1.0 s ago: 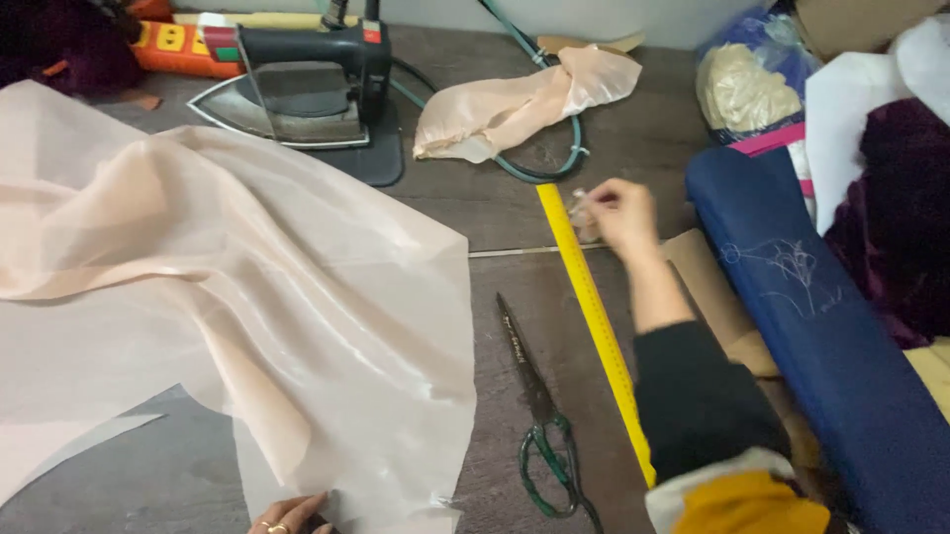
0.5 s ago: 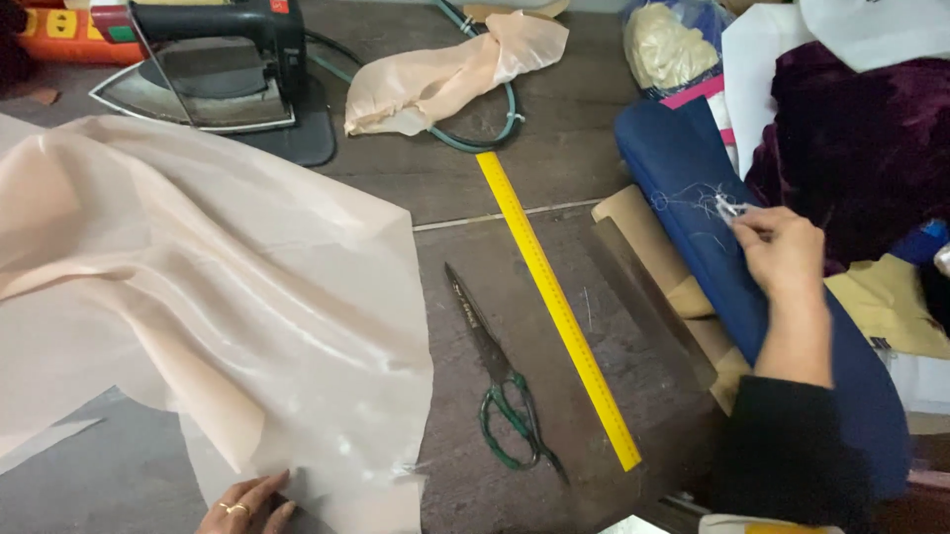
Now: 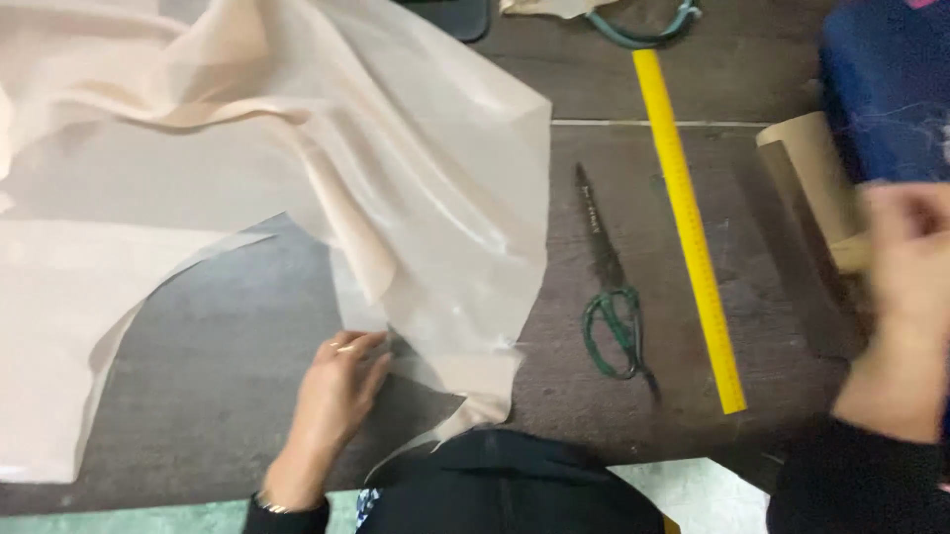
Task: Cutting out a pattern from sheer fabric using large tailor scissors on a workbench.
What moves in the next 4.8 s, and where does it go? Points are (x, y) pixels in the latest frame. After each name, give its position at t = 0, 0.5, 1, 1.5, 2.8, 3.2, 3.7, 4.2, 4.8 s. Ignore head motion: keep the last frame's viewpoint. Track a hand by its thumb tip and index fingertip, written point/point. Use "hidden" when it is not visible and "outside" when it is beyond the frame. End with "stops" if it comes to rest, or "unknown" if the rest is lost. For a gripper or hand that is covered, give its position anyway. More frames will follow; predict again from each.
large green-handled tailor scissors: (610, 282) (610, 282) (615, 284) (643, 315) (597, 432) (596, 429) (612, 348) (620, 265) (615, 264)
sheer peach fabric scraps: (361, 297) (361, 297) (361, 297) (361, 297) (361, 297) (361, 297) (364, 377) (299, 367) (484, 284)
left hand: (390, 361)/(387, 339) (383, 407)/(390, 405) (399, 421)/(400, 416) (436, 339)/(434, 333) (477, 466)/(491, 446) (482, 460)/(479, 447) (367, 382)/(354, 389) (328, 346)/(321, 348) (466, 252)/(449, 254)

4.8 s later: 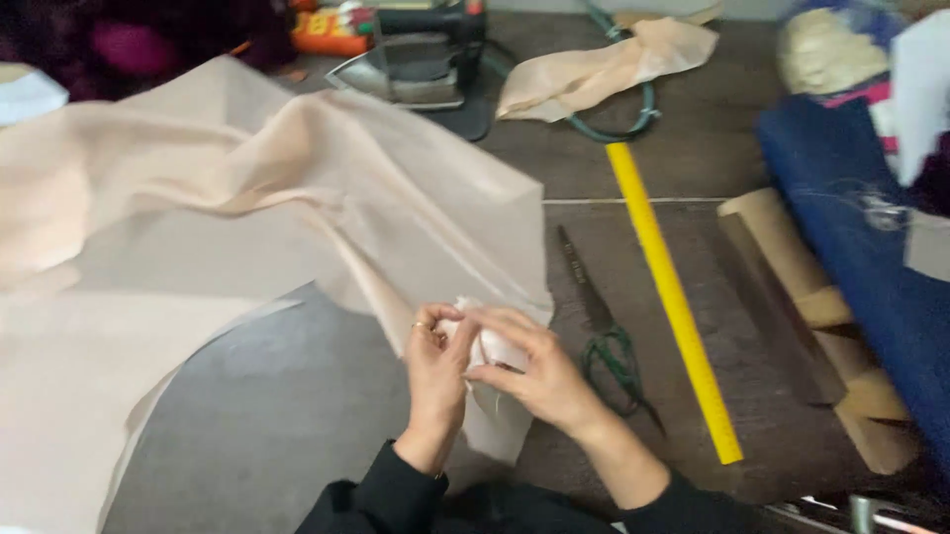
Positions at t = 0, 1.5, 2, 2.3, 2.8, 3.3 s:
sheer peach fabric scraps: (484, 341) (923, 215) (906, 235) (854, 189) (613, 228) (376, 344)
right hand: (470, 377)/(471, 314) (925, 217)/(937, 212) (881, 233)/(907, 237) (837, 198)/(846, 196) (553, 274)/(556, 270) (388, 347)/(385, 345)

